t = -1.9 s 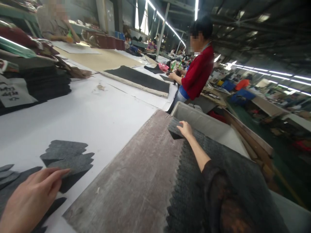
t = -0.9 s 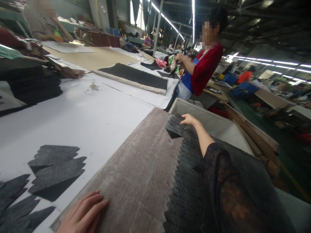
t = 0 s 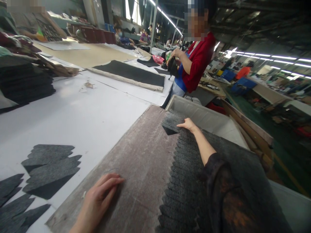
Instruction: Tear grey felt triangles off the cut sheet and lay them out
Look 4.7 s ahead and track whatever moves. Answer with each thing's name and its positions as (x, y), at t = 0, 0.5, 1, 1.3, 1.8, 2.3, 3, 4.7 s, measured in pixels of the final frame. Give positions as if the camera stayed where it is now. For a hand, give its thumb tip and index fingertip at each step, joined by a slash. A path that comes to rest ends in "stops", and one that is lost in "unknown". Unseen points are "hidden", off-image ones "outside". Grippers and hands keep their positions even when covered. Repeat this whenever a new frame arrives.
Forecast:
stack of grey felt triangles: (172, 124) (173, 124) (173, 124) (172, 124) (172, 122) (167, 117) outside hidden
left hand: (118, 185)/(123, 183) (117, 185)/(123, 182) (118, 184)/(123, 183) (117, 184)/(123, 183) (117, 184)/(123, 184) (112, 183)/(114, 179) outside unknown
right hand: (177, 123)/(179, 124) (176, 126)/(179, 127) (175, 126)/(178, 126) (174, 130)/(176, 124) (174, 128)/(176, 123) (168, 125)/(171, 124) outside (134, 204)/(132, 195)

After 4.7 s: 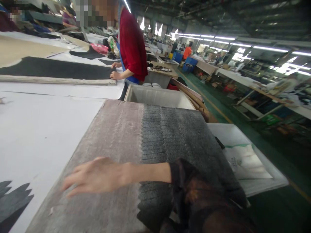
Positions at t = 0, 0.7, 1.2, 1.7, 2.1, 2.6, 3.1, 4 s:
large board with rows of grey felt: (142, 152) (142, 144) (150, 149) (175, 154) (195, 160) (212, 165) (221, 167) (222, 167)
right hand: (96, 179)/(93, 176) (250, 202)/(237, 200) (253, 205)/(231, 197) (278, 218)/(253, 207) outside/(279, 221) outside/(301, 229) (296, 194)/(299, 192) (172, 171)/(169, 165)

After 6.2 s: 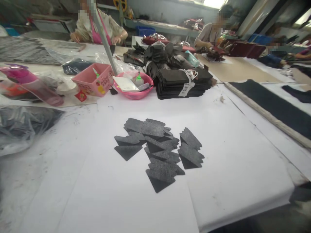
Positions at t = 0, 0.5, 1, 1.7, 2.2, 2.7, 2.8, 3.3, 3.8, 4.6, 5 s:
single dark grey felt triangle: (160, 182) (160, 182) (156, 181) (158, 185) (160, 189) (171, 193) (162, 208) (147, 223) (147, 223) (145, 224) (145, 225)

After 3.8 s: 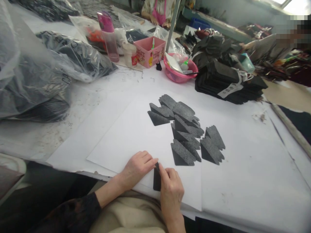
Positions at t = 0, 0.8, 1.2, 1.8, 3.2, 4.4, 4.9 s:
single dark grey felt triangle: (160, 180) (159, 179) (159, 180) (159, 180) (155, 174) stops
left hand: (154, 165)/(155, 163) (153, 167)/(156, 165) (153, 167)/(157, 164) (153, 166)/(155, 164) (148, 162)/(153, 157) (151, 167)/(157, 163) (152, 169)/(158, 166)
right hand: (164, 173)/(160, 163) (162, 175)/(157, 164) (163, 175)/(157, 164) (162, 175)/(157, 164) (159, 171)/(155, 163) (161, 175)/(158, 168) (164, 180)/(160, 174)

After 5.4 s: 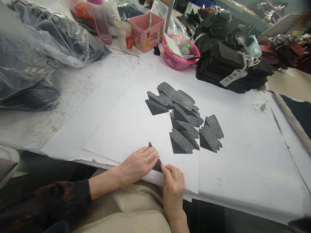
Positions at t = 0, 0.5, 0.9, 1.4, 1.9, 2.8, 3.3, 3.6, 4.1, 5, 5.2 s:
left hand: (154, 161)/(159, 158) (157, 165)/(161, 161) (159, 167)/(164, 165) (161, 170)/(165, 167) (160, 172)/(166, 169) (160, 173)/(166, 170) (159, 174)/(166, 171) (159, 174)/(166, 171) (157, 174)/(164, 168) (143, 149)/(150, 143) (143, 150)/(148, 148)
right hand: (165, 171)/(161, 167) (166, 173)/(164, 170) (168, 175)/(165, 170) (169, 176)/(167, 172) (170, 177)/(166, 173) (171, 178)/(167, 174) (171, 179)/(168, 175) (172, 179)/(167, 174) (165, 181)/(165, 171) (164, 171)/(161, 162) (163, 170)/(161, 161)

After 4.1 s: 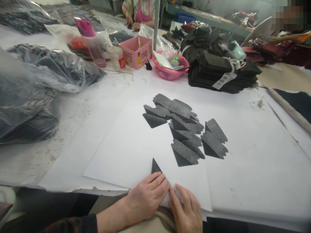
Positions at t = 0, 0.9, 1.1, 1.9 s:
single dark grey felt triangle: (158, 177) (157, 177) (156, 174) (148, 162)
left hand: (164, 194)/(171, 186) (145, 167)/(152, 160) (145, 169)/(150, 166) (144, 170)/(153, 163)
right hand: (174, 201)/(172, 189) (170, 190)/(167, 180) (169, 189)/(166, 179) (189, 180)/(185, 174)

